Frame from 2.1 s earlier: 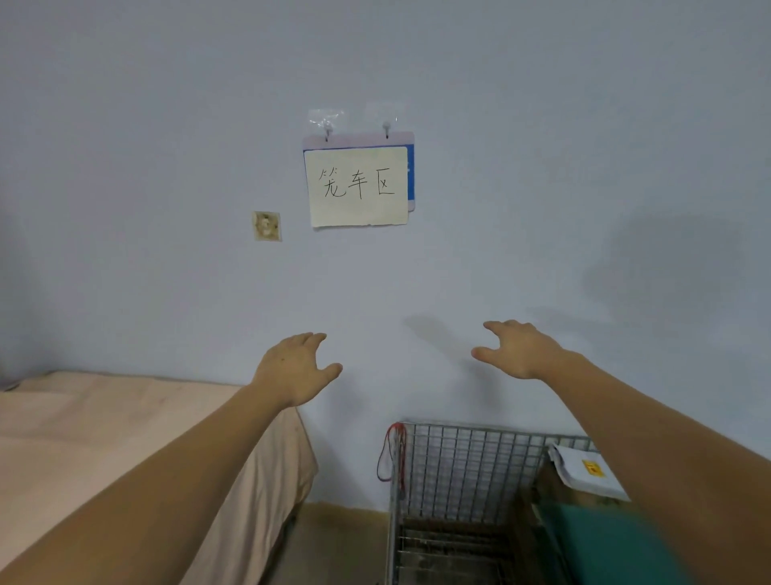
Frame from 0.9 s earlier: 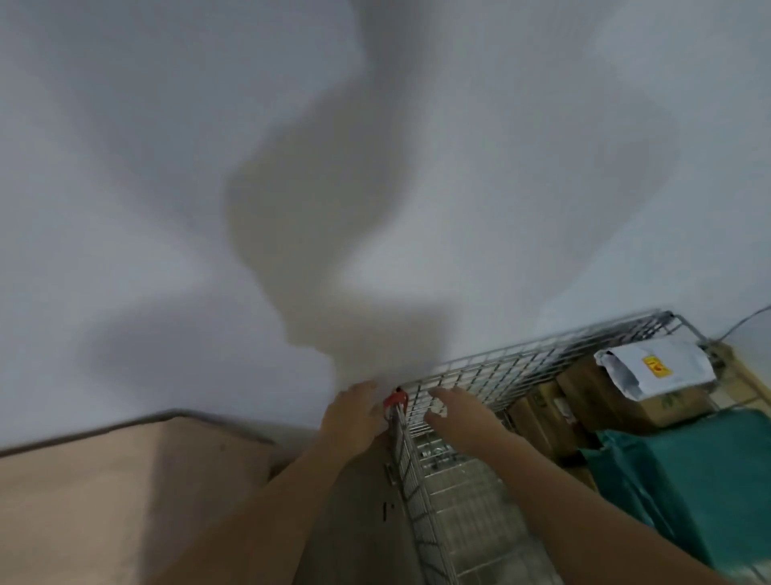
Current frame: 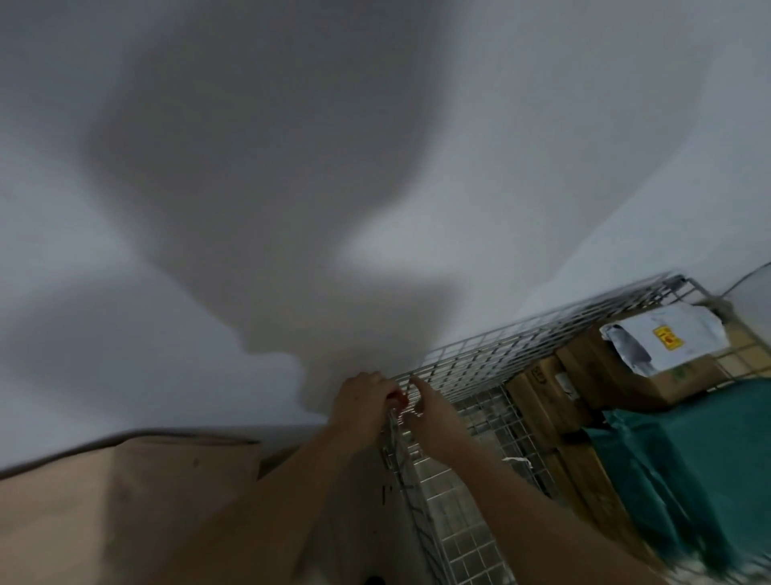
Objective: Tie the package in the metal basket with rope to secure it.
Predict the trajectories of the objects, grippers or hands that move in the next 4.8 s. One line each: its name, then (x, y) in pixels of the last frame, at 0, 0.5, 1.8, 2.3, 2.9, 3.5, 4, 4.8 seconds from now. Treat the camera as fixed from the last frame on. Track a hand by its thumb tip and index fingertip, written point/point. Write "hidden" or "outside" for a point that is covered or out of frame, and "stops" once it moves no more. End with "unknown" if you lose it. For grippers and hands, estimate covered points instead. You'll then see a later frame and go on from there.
red elastic rope with hooks: (396, 402) (399, 417) (513, 366) outside outside outside outside outside
left hand: (402, 396)/(401, 388) (397, 415)/(403, 404) (494, 383)/(479, 375) outside unknown
right hand: (401, 409)/(412, 373) (401, 424)/(398, 420) (632, 418)/(651, 431) unknown

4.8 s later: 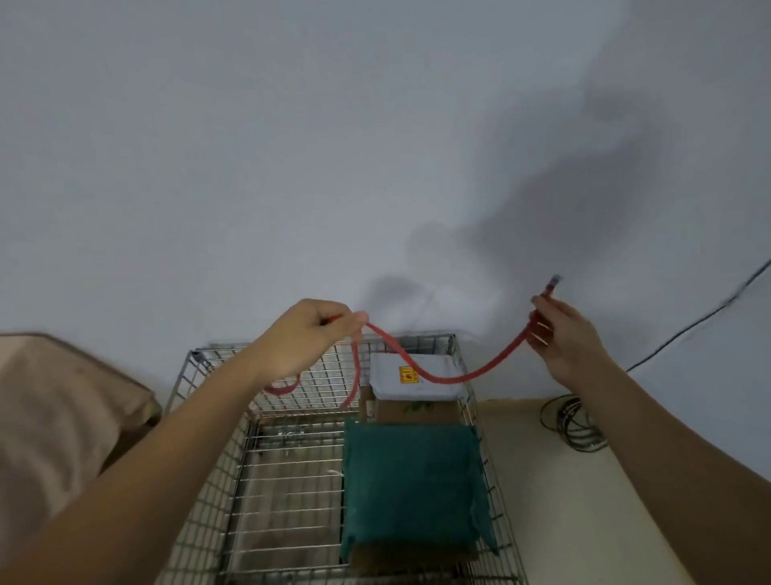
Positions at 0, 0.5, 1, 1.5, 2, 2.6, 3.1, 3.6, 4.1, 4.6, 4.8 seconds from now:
red elastic rope with hooks: (392, 343) (427, 411) (420, 412) (399, 408) (408, 399) (414, 399) (414, 397) (415, 396) (409, 392) (396, 403) (397, 401)
left hand: (364, 310)/(363, 342) (421, 357)/(403, 371) (403, 390)/(397, 395) (396, 347)/(393, 356) (390, 361)/(389, 350) (397, 357)/(396, 345) (399, 356)/(398, 346) (398, 357)/(396, 350) (395, 355)/(387, 359) (375, 375)/(368, 380) (378, 378)/(375, 384)
right hand: (533, 302)/(529, 301) (438, 340)/(435, 341) (425, 380)/(423, 378) (416, 348)/(417, 356) (412, 349)/(408, 343) (419, 349)/(411, 341) (417, 343)/(416, 344) (411, 342)/(410, 343) (415, 355)/(414, 348) (418, 375)/(418, 365) (427, 376)/(426, 370)

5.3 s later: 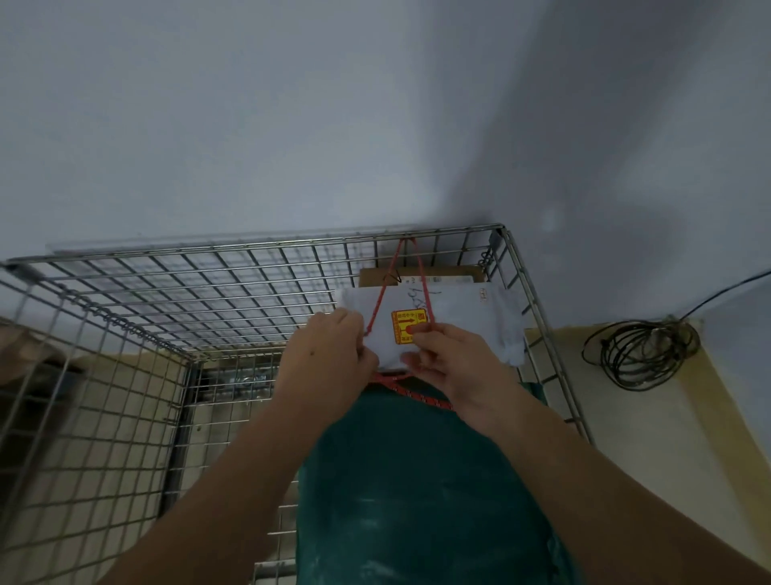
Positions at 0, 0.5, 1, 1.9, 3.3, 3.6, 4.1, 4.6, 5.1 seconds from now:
red elastic rope with hooks: (392, 385) (376, 380) (423, 348) (350, 487) (353, 439) (350, 444) (313, 483) outside outside
left hand: (364, 346)/(355, 353) (346, 469)/(344, 459) (312, 469)/(307, 470) outside outside outside outside outside outside
right hand: (413, 340)/(406, 334) (382, 385)/(388, 365) (402, 385)/(398, 369) outside (540, 484)/(524, 487) (485, 501)/(477, 483) outside outside outside

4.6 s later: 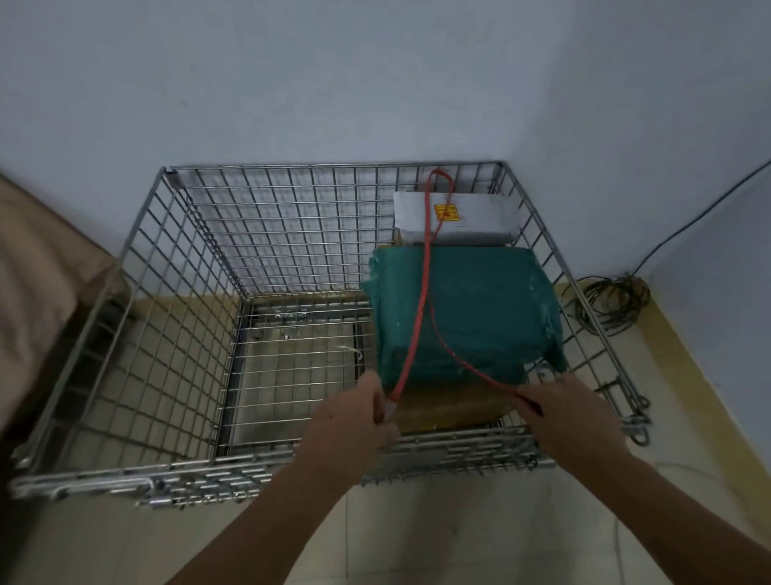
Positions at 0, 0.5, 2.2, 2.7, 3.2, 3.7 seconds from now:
red elastic rope with hooks: (425, 283) (477, 284) (430, 275) (428, 278) (426, 271) (436, 251)
left hand: (396, 425)/(384, 412) (434, 419)/(430, 426) unknown
right hand: (512, 393)/(515, 403) (551, 409)/(549, 414) (536, 386)/(532, 388) (537, 388)/(536, 389) (531, 393)/(531, 394) (524, 388)/(525, 396)

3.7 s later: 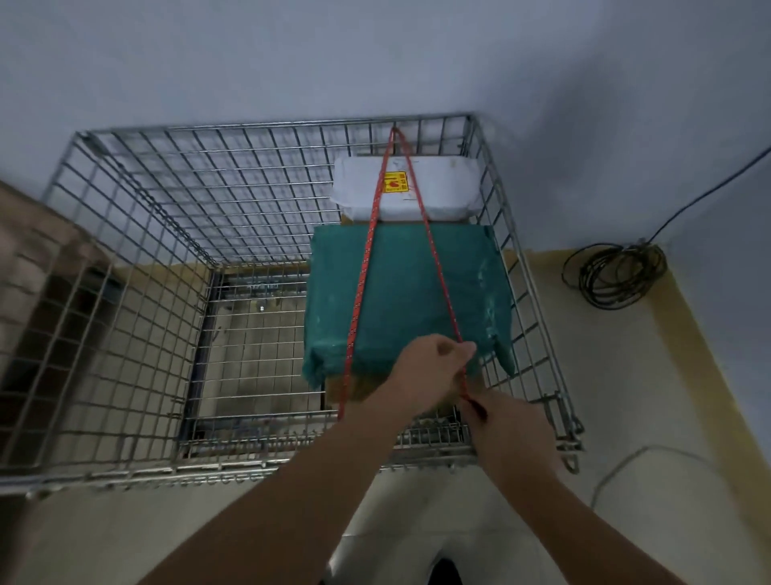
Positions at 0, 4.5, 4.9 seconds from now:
red elastic rope with hooks: (371, 235) hidden (390, 237)

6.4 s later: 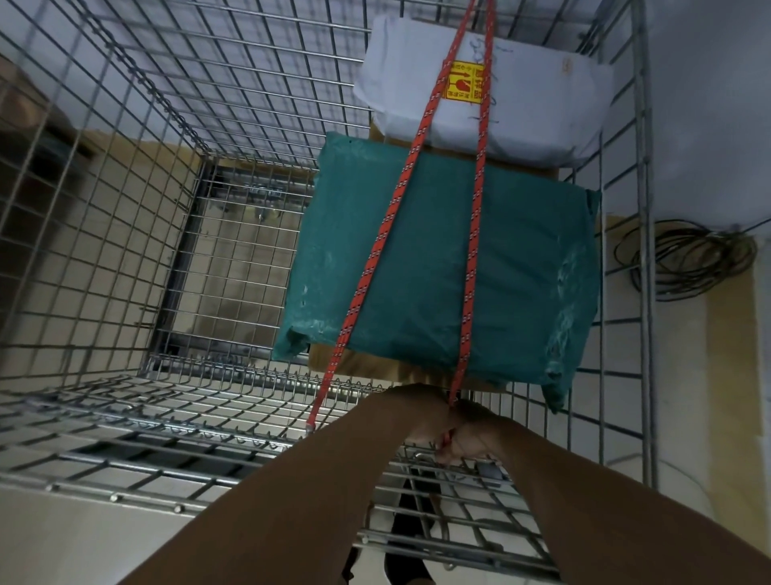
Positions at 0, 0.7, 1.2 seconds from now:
red elastic rope with hooks: (407, 171) (411, 163) (414, 141)
left hand: (463, 414)/(442, 431) (466, 435)/(447, 426) (358, 421)/(340, 414)
right hand: (439, 460)/(438, 441) (447, 441)/(455, 439) (488, 429)/(505, 413)

